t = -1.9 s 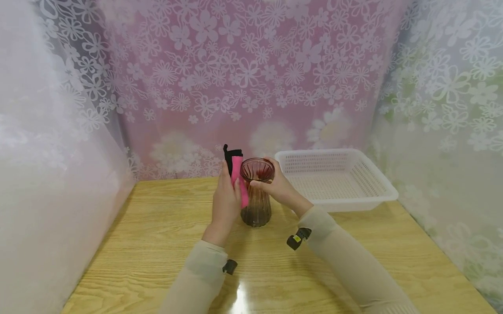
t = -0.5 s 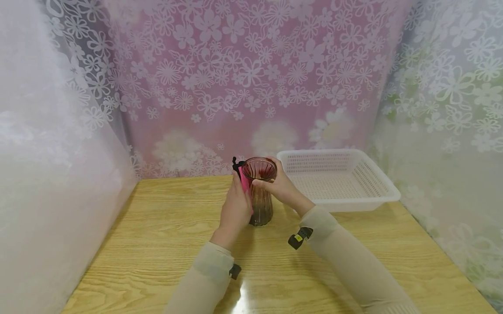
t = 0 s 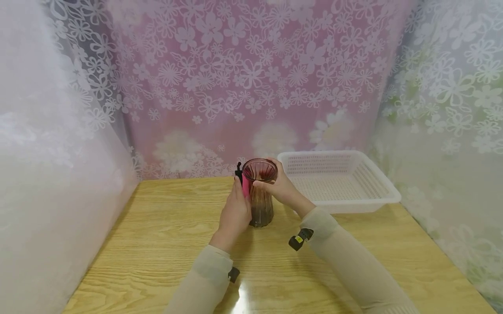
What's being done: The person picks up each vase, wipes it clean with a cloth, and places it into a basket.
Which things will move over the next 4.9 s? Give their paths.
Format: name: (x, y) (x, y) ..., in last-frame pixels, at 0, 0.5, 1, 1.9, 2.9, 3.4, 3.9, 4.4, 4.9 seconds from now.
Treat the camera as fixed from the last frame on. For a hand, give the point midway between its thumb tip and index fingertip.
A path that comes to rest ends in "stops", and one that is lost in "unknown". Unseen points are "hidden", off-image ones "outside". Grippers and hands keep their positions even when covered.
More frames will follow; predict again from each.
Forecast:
pink and black cloth: (245, 187) (243, 193) (243, 198) (240, 204) stops
left hand: (248, 185) (246, 192) (246, 196) (241, 198) (238, 197) stops

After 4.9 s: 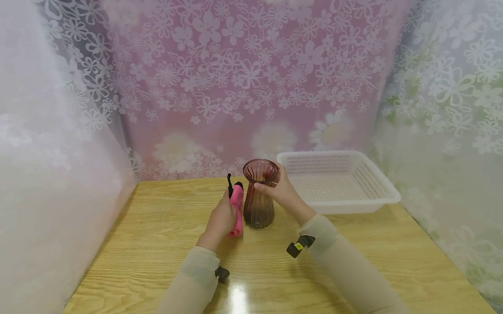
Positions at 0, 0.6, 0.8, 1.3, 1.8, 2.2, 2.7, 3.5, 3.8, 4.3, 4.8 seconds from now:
pink and black cloth: (237, 204) (236, 204) (236, 204) (237, 204) (237, 202) (236, 192) (234, 175) (241, 173) (242, 175) (245, 183) (246, 187)
left hand: (237, 196) (235, 195) (236, 196) (237, 195) (236, 193) (234, 185) (232, 172) (246, 175) (247, 179) (250, 185) (249, 190)

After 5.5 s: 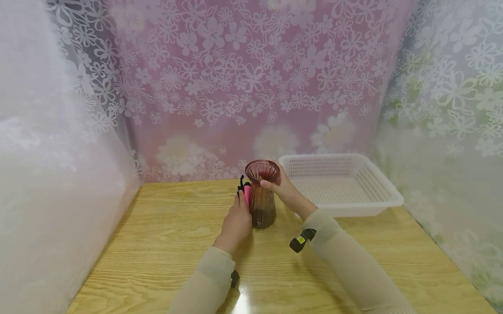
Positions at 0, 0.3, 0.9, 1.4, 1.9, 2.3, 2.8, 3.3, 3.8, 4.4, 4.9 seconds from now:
pink and black cloth: (247, 194) (247, 200) (246, 204) (243, 207) (239, 199) (237, 191) (236, 178) (242, 174) (244, 176) (246, 179) (248, 187)
left hand: (250, 201) (250, 204) (248, 202) (244, 201) (238, 194) (236, 186) (234, 175) (243, 173) unknown

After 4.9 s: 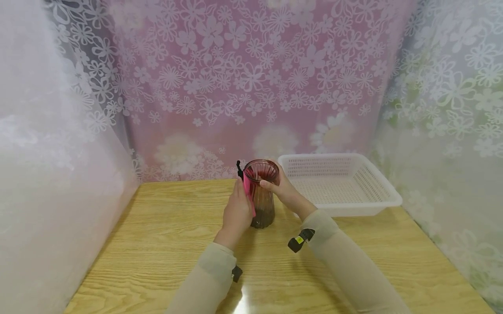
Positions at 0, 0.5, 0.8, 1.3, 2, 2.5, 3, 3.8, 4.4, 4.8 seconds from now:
pink and black cloth: (247, 187) (246, 192) (245, 196) (245, 199) (245, 201) (243, 205) (238, 201) (235, 186) (238, 172) (242, 172)
left hand: (249, 185) (248, 192) (248, 196) (248, 200) (247, 201) (243, 200) (236, 196) (233, 180) (236, 170) (244, 171)

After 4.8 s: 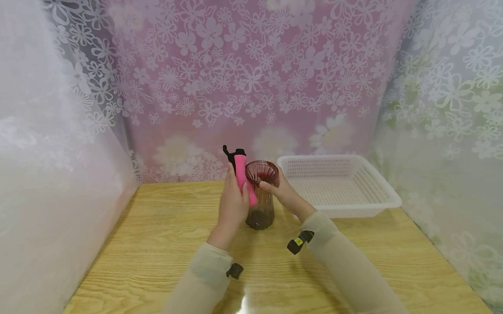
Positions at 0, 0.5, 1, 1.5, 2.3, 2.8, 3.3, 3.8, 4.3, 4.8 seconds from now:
pink and black cloth: (241, 174) (243, 173) (244, 178) (247, 185) (246, 190) (245, 196) (244, 202) (243, 207) (241, 209) (239, 206)
left hand: (244, 172) (246, 173) (247, 176) (249, 182) (249, 191) (248, 198) (247, 204) (244, 203) (242, 204) (238, 199)

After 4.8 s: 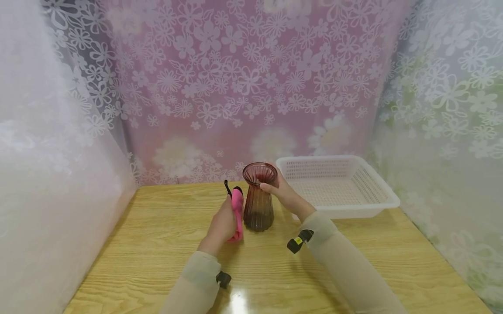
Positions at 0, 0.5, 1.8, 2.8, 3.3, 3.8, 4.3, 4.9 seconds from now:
pink and black cloth: (237, 208) (237, 206) (238, 204) (237, 203) (237, 202) (236, 195) (233, 184) (240, 176)
left hand: (237, 200) (236, 199) (236, 198) (235, 197) (236, 196) (234, 190) (231, 181) (239, 174)

